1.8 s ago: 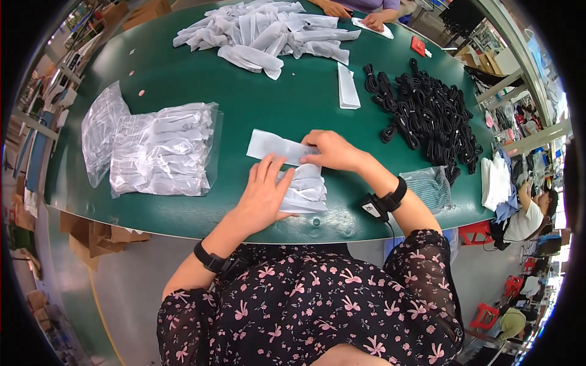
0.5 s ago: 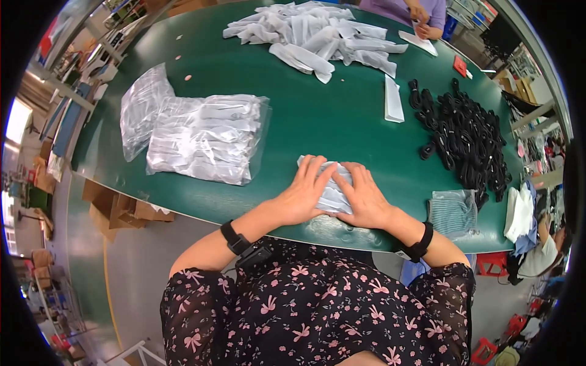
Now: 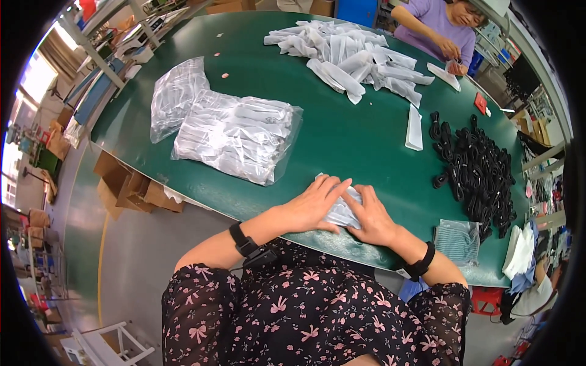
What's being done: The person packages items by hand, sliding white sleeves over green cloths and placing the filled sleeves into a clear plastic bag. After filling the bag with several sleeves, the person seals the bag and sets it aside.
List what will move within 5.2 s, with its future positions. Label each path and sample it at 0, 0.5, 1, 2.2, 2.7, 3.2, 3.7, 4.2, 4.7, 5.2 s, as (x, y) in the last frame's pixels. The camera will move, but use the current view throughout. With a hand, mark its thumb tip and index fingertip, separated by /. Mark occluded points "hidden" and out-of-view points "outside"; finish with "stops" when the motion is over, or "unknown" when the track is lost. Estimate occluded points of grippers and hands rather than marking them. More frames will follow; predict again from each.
clear plastic bag full of white sleeves: (236, 136) (233, 130) (227, 132) (223, 139) (220, 138) (225, 140) (223, 137) stops
bundle of white sleeves: (342, 205) (308, 164) (270, 151) (245, 161) hidden hidden hidden hidden hidden hidden
left hand: (336, 224)/(348, 179) (265, 162)/(262, 157) (252, 162)/(252, 159) (251, 179)/(245, 166) (249, 172)/(240, 148) (246, 170)/(249, 155) (249, 173)/(253, 159) (229, 183)/(231, 168) (219, 196)/(198, 167) (220, 197)/(198, 172)
right hand: (347, 224)/(343, 190) (324, 191)/(317, 154) (275, 173)/(270, 143) (267, 163)/(258, 143) (249, 147)/(250, 138) (273, 167)/(283, 162) (253, 185)/(262, 184) (245, 174)/(254, 175) (268, 151)/(279, 152) (239, 184)/(246, 178)

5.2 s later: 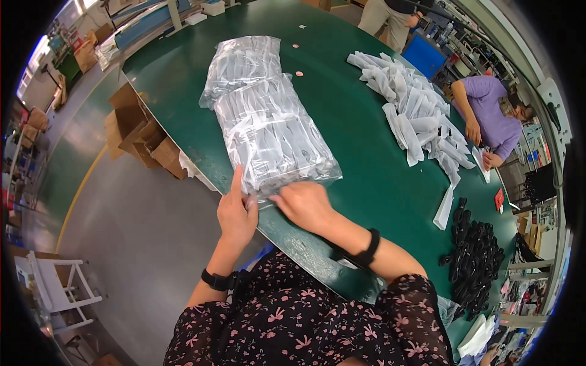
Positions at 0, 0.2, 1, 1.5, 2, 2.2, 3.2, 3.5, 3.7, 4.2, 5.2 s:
clear plastic bag full of white sleeves: (275, 137) (272, 138) (291, 173) (237, 18) (243, 72) (248, 69) stops
left hand: (249, 199)/(239, 166) (248, 196)/(246, 165) (188, 127)/(209, 126) (181, 40)/(188, 39) (199, 94)/(207, 93) (196, 86)/(204, 79) (242, 50)/(246, 32) (241, 62)/(243, 43) (248, 65)/(250, 46) (279, 199)/(287, 172) (283, 196)/(284, 172)
right hand: (278, 197)/(287, 193) (327, 170)/(334, 152) (391, 146)/(366, 136) (298, 39)/(282, 28) (289, 100)/(282, 87) (297, 98)/(288, 85) (267, 78)/(273, 61) (271, 96)/(277, 85) (338, 102)/(334, 94) unknown

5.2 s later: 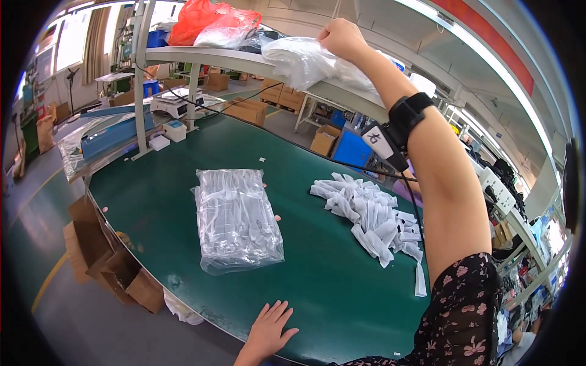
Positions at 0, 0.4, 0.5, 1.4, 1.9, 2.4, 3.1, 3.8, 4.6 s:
clear plastic bag: (300, 55) (307, 41) (308, 42) (323, 274) (363, 317) (357, 311) (365, 295) (364, 294) (322, 278)
left hand: (297, 330)/(289, 311) (294, 327)/(287, 309) (293, 326)/(286, 309) (315, 294)/(306, 271) (356, 311)/(355, 293) (344, 301)/(341, 283) (371, 295)/(356, 268) (348, 283)/(339, 279) (320, 276)/(319, 280)
right hand: (315, 35)/(321, 34) (337, 15)/(344, 19) (350, 12)/(354, 17) (340, 329)/(349, 323) (395, 288)/(370, 294) (393, 300)/(378, 293) (361, 324)/(360, 303) (397, 300)/(393, 304) (353, 291)/(361, 293)

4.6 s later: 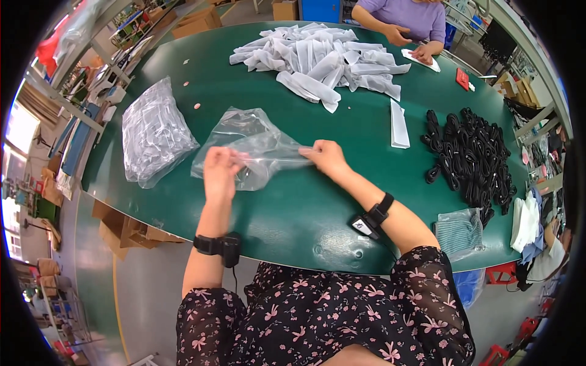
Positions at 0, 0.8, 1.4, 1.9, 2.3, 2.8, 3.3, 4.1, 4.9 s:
clear plastic bag: (249, 148) (253, 163) (253, 171) (252, 168) (220, 168) (221, 178) (225, 182) stops
loose bunch of white sleeves: hidden (336, 81) (333, 92) (316, 108) (319, 111) (324, 122) (338, 134) stops
white filled sleeve: hidden hidden hidden hidden hidden hidden (342, 199) (327, 230) (331, 231)
white filled sleeve: hidden hidden hidden hidden hidden hidden hidden (324, 171) (325, 203)
left hand: (234, 147)/(236, 152) (258, 218)/(251, 190) (264, 237)/(255, 202) (265, 221)/(266, 207) (216, 222)/(220, 212) (280, 225)/(282, 218) (298, 214)/(298, 204) (318, 234)/(319, 223) (313, 225)/(314, 217)
right hand: (297, 153)/(311, 154) (358, 78)/(365, 63) (347, 77)/(352, 71) (324, 125)/(325, 109) (264, 132)/(263, 105) (292, 156)/(283, 139) (291, 149)/(295, 135) (328, 147)/(331, 145) (338, 211)/(337, 196)

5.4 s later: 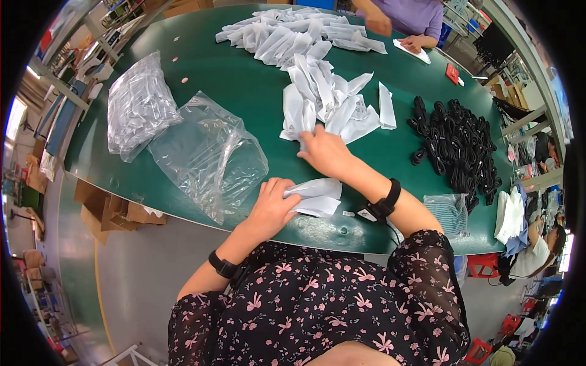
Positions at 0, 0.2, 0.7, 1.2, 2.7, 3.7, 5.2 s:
white filled sleeve: (313, 206) (311, 207) (309, 205) (310, 207) (309, 210) (311, 213) (319, 223)
white filled sleeve: (314, 188) (300, 192) (303, 190) (315, 194) (313, 199) hidden hidden
white filled sleeve: (308, 121) (303, 136) (303, 136) (301, 142) (305, 185) (315, 188) hidden
white filled sleeve: (292, 112) (292, 112) (292, 112) (292, 112) (292, 112) (297, 173) (329, 188)
white filled sleeve: hidden (335, 121) (335, 121) (335, 121) (335, 121) (335, 121) (316, 174)
left hand: (294, 211)/(295, 199) (292, 213)/(290, 202) (292, 213)/(288, 202) (293, 213)/(298, 193) (295, 215)/(297, 195) (294, 207)/(301, 180) (302, 212)/(313, 180)
right hand: (305, 151)/(305, 134) (305, 180)/(307, 163) (319, 197)/(318, 182) (317, 134)/(308, 123) (321, 189)/(317, 177) (326, 178)/(331, 175) (340, 181)/(339, 174)

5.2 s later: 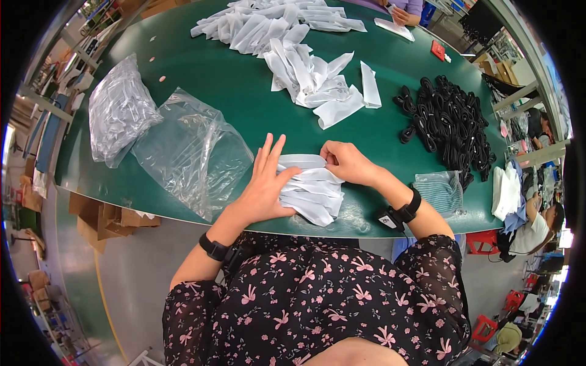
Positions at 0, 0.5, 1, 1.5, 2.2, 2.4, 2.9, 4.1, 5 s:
clear plastic bag: (193, 151) (193, 151) (193, 151) (193, 151) (196, 150) (197, 147) (198, 130) (205, 132) (205, 132)
loose bunch of white sleeves: (313, 82) (313, 82) (313, 82) (313, 82) (313, 82) (313, 82) (313, 82) (334, 101) (329, 100)
bundle of white sleeves: hidden (309, 189) (303, 181) (301, 185) (210, 168) (189, 151) (165, 109) (179, 109) (179, 109)
white filled sleeve: hidden hidden hidden hidden hidden hidden hidden (292, 89) (288, 182)
left hand: (290, 202)/(299, 168) (292, 207)/(300, 172) (301, 202)/(298, 162) (303, 201)/(301, 167) (218, 184)/(223, 173) (234, 184)/(239, 171) (236, 186)/(244, 173) (280, 193)/(290, 170) (280, 191)/(274, 178)
right hand: (328, 167)/(326, 160) (330, 169)/(328, 167) (308, 202)/(297, 158) (317, 201)/(300, 163) (233, 184)/(232, 147) (210, 170)/(216, 138) (184, 130)/(190, 95) (289, 97)/(296, 88) (312, 114)/(319, 110)

